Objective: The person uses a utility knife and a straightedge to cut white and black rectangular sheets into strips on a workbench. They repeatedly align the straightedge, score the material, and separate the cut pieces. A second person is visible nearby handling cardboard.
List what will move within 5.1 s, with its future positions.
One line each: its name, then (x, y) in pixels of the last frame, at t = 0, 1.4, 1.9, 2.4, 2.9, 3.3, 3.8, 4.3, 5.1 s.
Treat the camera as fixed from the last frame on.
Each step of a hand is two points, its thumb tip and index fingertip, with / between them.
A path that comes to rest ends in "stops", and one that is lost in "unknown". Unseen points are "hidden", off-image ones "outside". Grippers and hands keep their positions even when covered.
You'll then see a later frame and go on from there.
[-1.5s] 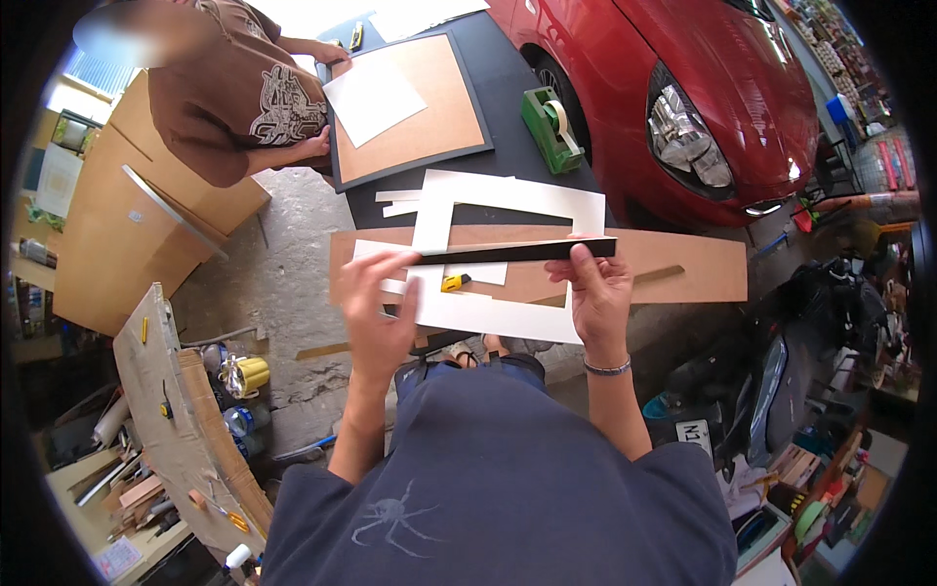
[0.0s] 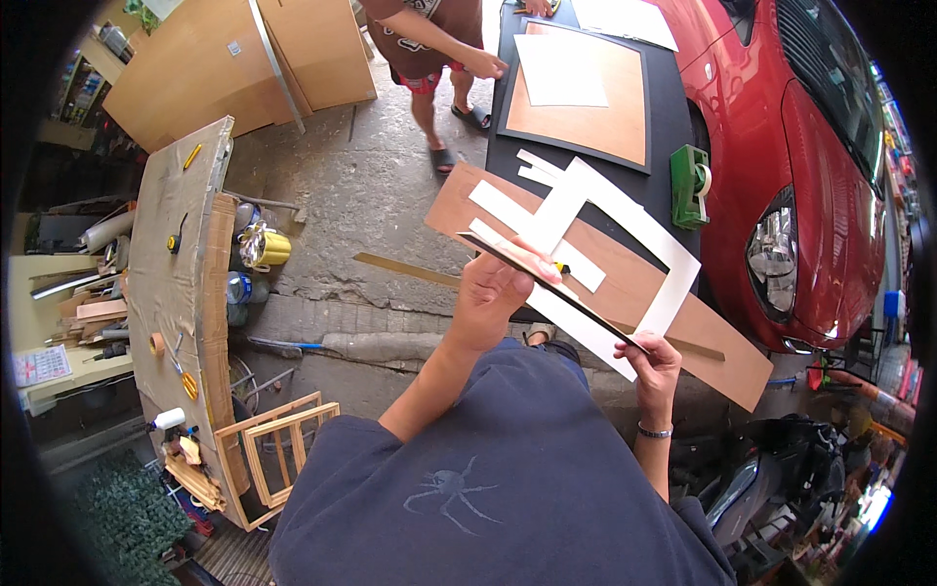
narrow strip, black on one side and white on the other: (553, 292) (553, 302) (543, 314) (552, 308) (556, 300) (577, 291) (604, 303) (626, 301) (580, 295)
left hand: (525, 278)/(540, 270) (484, 236)/(489, 239) (466, 235)/(471, 244) (481, 163)/(507, 179) (492, 165)/(518, 185) (572, 247)/(568, 250) (609, 276)/(594, 249) (622, 271)/(602, 240) (548, 310)/(526, 314)
right hand: (626, 350)/(630, 341) (604, 361)/(620, 349) (597, 375)/(616, 365) (568, 405)/(593, 395) (562, 413)/(590, 395) (630, 342)/(632, 313) (606, 351)/(597, 356) (636, 347)/(630, 346) (606, 316)/(605, 314)

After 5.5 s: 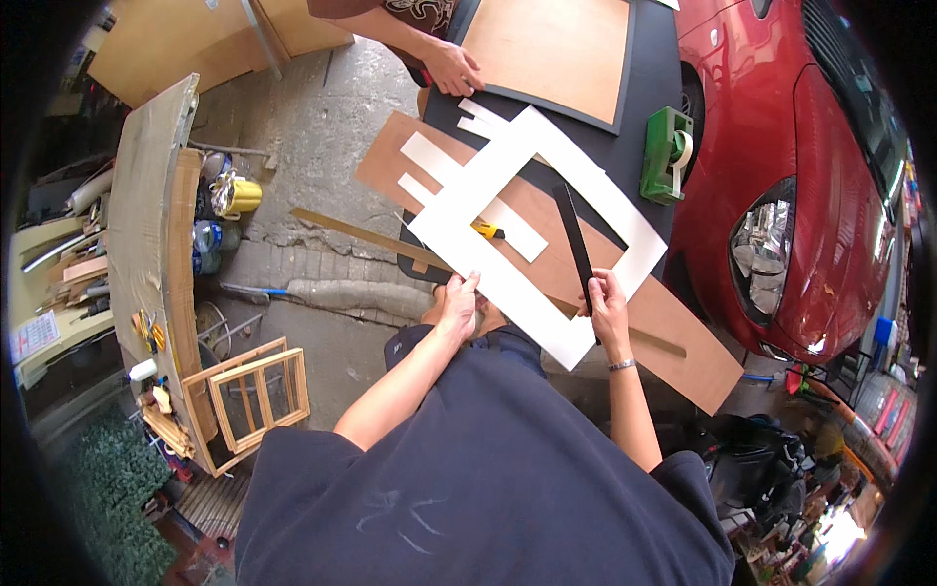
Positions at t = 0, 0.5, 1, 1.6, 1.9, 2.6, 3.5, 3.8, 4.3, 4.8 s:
narrow strip, black on one side and white on the other: (577, 246) (676, 295) (674, 370) hidden hidden hidden hidden hidden hidden hidden
white mat board frame with rectangular window: (539, 231) (506, 227) (529, 178) (639, 302) (643, 315) (670, 343) (532, 140) (412, 130) (110, 432) (369, 203)
left hand: (476, 270)/(477, 265) (431, 265)/(442, 249) (383, 179)/(420, 175) (481, 200)/(510, 205) (492, 203)/(525, 208) (528, 224)/(568, 237) (256, 204)/(298, 148) (179, 288)/(193, 222) (149, 504)/(123, 476) (207, 329)/(216, 281)
right hand: (591, 281)/(587, 276) (670, 316)/(672, 303) (647, 382)/(652, 375) (523, 319)/(528, 309) (527, 319)/(531, 303) (550, 346)/(550, 326) (654, 316)/(640, 309) (547, 260)/(541, 258) (472, 268)/(468, 259) (641, 203)/(596, 159)

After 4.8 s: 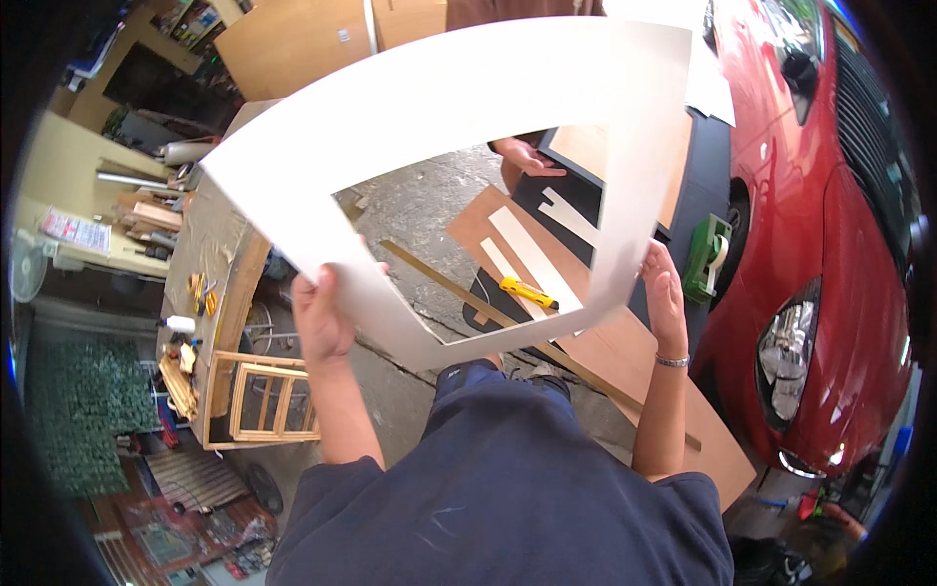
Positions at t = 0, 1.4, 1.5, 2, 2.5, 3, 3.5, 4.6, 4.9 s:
narrow strip, black on one side and white on the other: hidden hidden hidden (330, 119) (335, 98) (338, 85) (416, 32) hidden hidden
white mat board frame with rectangular window: (476, 227) (616, 251) (591, 205) (429, 142) (364, 133) (363, 100) (465, 73) (581, 79) (583, 75)
left hand: (324, 267)/(343, 241) (522, 157)/(551, 160) (472, 138)/(501, 131) (312, 162)/(329, 138) (311, 142)/(332, 128) (319, 106)/(337, 98) (394, 45)/(414, 46) (554, 29)/(567, 44) (570, 24)/(582, 36)
right hand: (664, 269)/(637, 239) (721, 414)/(703, 398) (707, 391)/(692, 384) (541, 361)/(547, 344) (550, 350)/(560, 340) (421, 239)/(423, 225) (449, 175)/(461, 169) (492, 129)/(501, 134) (488, 120)/(499, 127)

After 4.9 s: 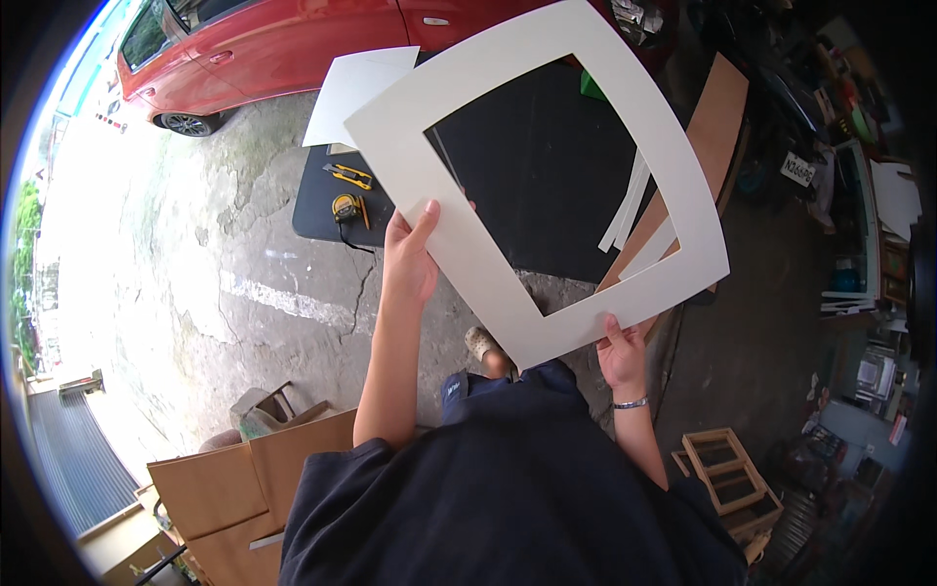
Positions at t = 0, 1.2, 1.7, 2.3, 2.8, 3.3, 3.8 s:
white mat board frame with rectangular window: (553, 183) (556, 210) (545, 203) stops
left hand: (435, 201)/(442, 187) (496, 164)/(498, 168) (497, 163)/(493, 173) (496, 158)/(496, 165) (499, 153)/(504, 162) stops
right hand: (611, 317)/(611, 302) (513, 236)/(491, 232) (493, 254)/(480, 245) (494, 257)/(475, 250) (494, 255)/(473, 247) (496, 252)/(473, 247) (502, 252)/(477, 245)

